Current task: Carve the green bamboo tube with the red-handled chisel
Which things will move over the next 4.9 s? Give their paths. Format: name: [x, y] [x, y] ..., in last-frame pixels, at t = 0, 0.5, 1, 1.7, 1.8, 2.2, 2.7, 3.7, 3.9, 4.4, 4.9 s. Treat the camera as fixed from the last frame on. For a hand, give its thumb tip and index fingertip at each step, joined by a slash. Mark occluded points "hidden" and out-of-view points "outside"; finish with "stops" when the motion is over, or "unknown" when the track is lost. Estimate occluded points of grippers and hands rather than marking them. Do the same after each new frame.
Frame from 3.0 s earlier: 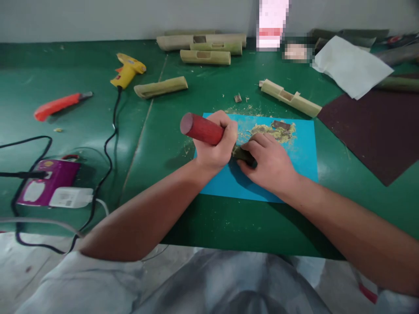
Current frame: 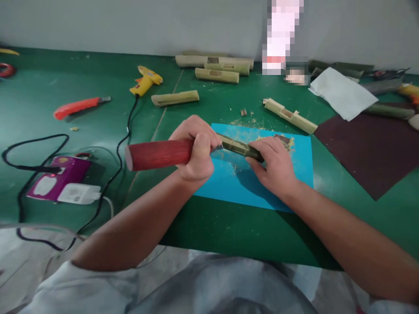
red-handled chisel: [175, 153] hidden hidden [223, 143] [217, 138] [210, 127] [209, 127] [231, 144] [233, 140] [228, 137] [227, 135]
dark green bamboo tube: [238, 147] [241, 151] [242, 153] [247, 158] [243, 157] [240, 156] [240, 155] [249, 160] [247, 162] [242, 166] [243, 163]
right hand: [249, 157]/[247, 148] [248, 157]/[246, 148] [248, 159]/[246, 152] [248, 162]/[249, 161] [248, 162]/[249, 160] [248, 162]/[248, 159] [248, 162]/[249, 159] [248, 164]/[250, 163] [246, 165]/[247, 164] [238, 167]/[240, 167] [240, 165]/[243, 164]

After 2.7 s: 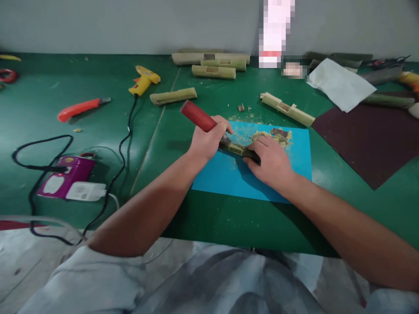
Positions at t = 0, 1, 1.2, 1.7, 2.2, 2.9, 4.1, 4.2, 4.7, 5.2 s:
red-handled chisel: [206, 123] [227, 139] [229, 135] [224, 132] [223, 130] [225, 135] [218, 132] [217, 126] [220, 128] [219, 133]
dark green bamboo tube: [238, 150] [246, 155] [244, 157] [240, 161] [241, 158] [241, 158] [237, 161] [239, 156] stops
left hand: [226, 125]/[231, 134] [252, 131]/[240, 144] [251, 129]/[240, 142] [244, 131]/[234, 146] [249, 125]/[238, 141] [247, 130]/[240, 142] [243, 127]/[233, 144] [241, 126]/[229, 144] [245, 121]/[235, 139] [239, 125]/[237, 142]
right hand: [246, 157]/[246, 154] [245, 158]/[247, 158] [243, 159]/[245, 159] [236, 162]/[238, 161] [238, 160]/[240, 159] [239, 160]/[240, 160] [234, 163]/[238, 162] [236, 162]/[239, 161] stops

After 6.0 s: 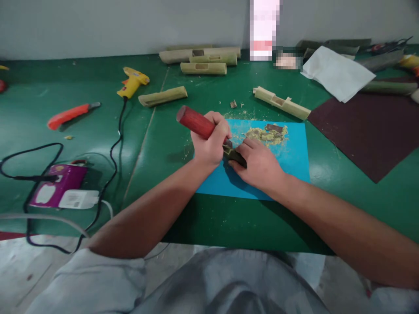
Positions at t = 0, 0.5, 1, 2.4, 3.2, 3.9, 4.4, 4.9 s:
red-handled chisel: [202, 127] [206, 131] [203, 133] [200, 126] [203, 126] [212, 138] [206, 127] [205, 124]
left hand: [228, 120]/[226, 137] [232, 122]/[227, 139] [226, 127]/[220, 145] [222, 114]/[220, 136] [222, 114]/[223, 134] [236, 129]/[227, 146] [230, 118]/[227, 138] [231, 117]/[226, 137]

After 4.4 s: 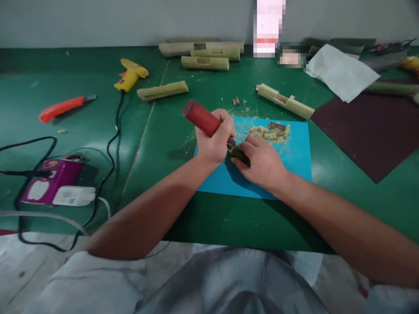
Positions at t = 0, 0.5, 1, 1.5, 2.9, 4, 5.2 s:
red-handled chisel: [208, 123] [207, 120] [208, 119] [212, 126] [204, 120] [215, 125] [257, 134]
dark green bamboo tube: [237, 154] [235, 153] [235, 153] [236, 154] [235, 154] [237, 156] [267, 164]
left hand: [233, 115]/[229, 135] [235, 114]/[228, 134] [236, 118]/[223, 140] [239, 119]/[230, 140] [233, 112]/[224, 136] [244, 118]/[232, 137] [283, 135]/[267, 144]
right hand: [234, 158]/[237, 157] [233, 158]/[237, 157] [233, 158]/[236, 159] [233, 159]/[236, 159] [234, 158]/[237, 158] [236, 161]/[239, 154] [267, 167]/[267, 163]

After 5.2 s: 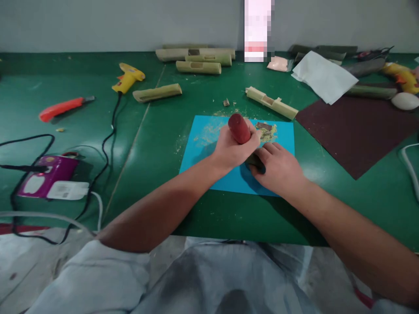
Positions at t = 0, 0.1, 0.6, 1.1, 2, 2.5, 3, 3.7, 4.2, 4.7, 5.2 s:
red-handled chisel: [241, 132] [244, 136] [236, 138] [230, 126] [235, 129] [230, 127] [234, 134] [230, 123] [228, 118] [233, 122] [233, 121]
left hand: [264, 132]/[251, 141] [263, 136]/[251, 143] [258, 134]/[247, 145] [256, 120]/[242, 136] [261, 128]/[247, 143] [257, 123]/[244, 139] [262, 133]/[245, 144] [257, 118]/[241, 135] [255, 116]/[242, 133] [260, 119]/[243, 133] [260, 121]/[246, 135]
right hand: [253, 164]/[255, 160] [253, 164]/[254, 160] [249, 164]/[252, 164] [248, 164]/[252, 163] [246, 163]/[250, 163] [246, 163]/[249, 163] [244, 163]/[248, 164] [247, 163]/[251, 161] [246, 162]/[250, 161] [244, 164]/[252, 160] [251, 161]/[254, 159]

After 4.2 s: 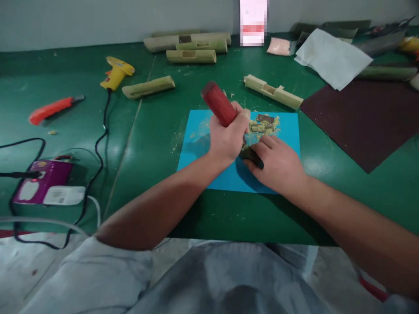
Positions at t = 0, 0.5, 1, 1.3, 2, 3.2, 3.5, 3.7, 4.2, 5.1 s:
red-handled chisel: [224, 111] [230, 115] [229, 114] [221, 104] [224, 105] [224, 107] [231, 118] [230, 121] [229, 117] [237, 131]
dark green bamboo tube: [249, 154] [250, 155] [252, 153] [251, 147] [252, 146] [252, 147] [253, 156] [253, 156] [251, 154] [254, 160]
left hand: [255, 107]/[241, 127] [261, 110]/[242, 127] [260, 113]/[245, 129] [255, 107]/[246, 125] [255, 106]/[241, 125] [253, 102]/[235, 122] [262, 114]/[244, 131] [263, 115]/[245, 133] [260, 125]/[241, 136] [263, 127]/[247, 140]
right hand: [247, 159]/[251, 157] [245, 161]/[253, 156] [253, 158]/[255, 156] [260, 151]/[256, 143] [266, 150]/[256, 141] [259, 154]/[260, 146] [249, 161]/[252, 156] [249, 160]/[253, 157] [247, 159]/[253, 160] [246, 158]/[248, 157]

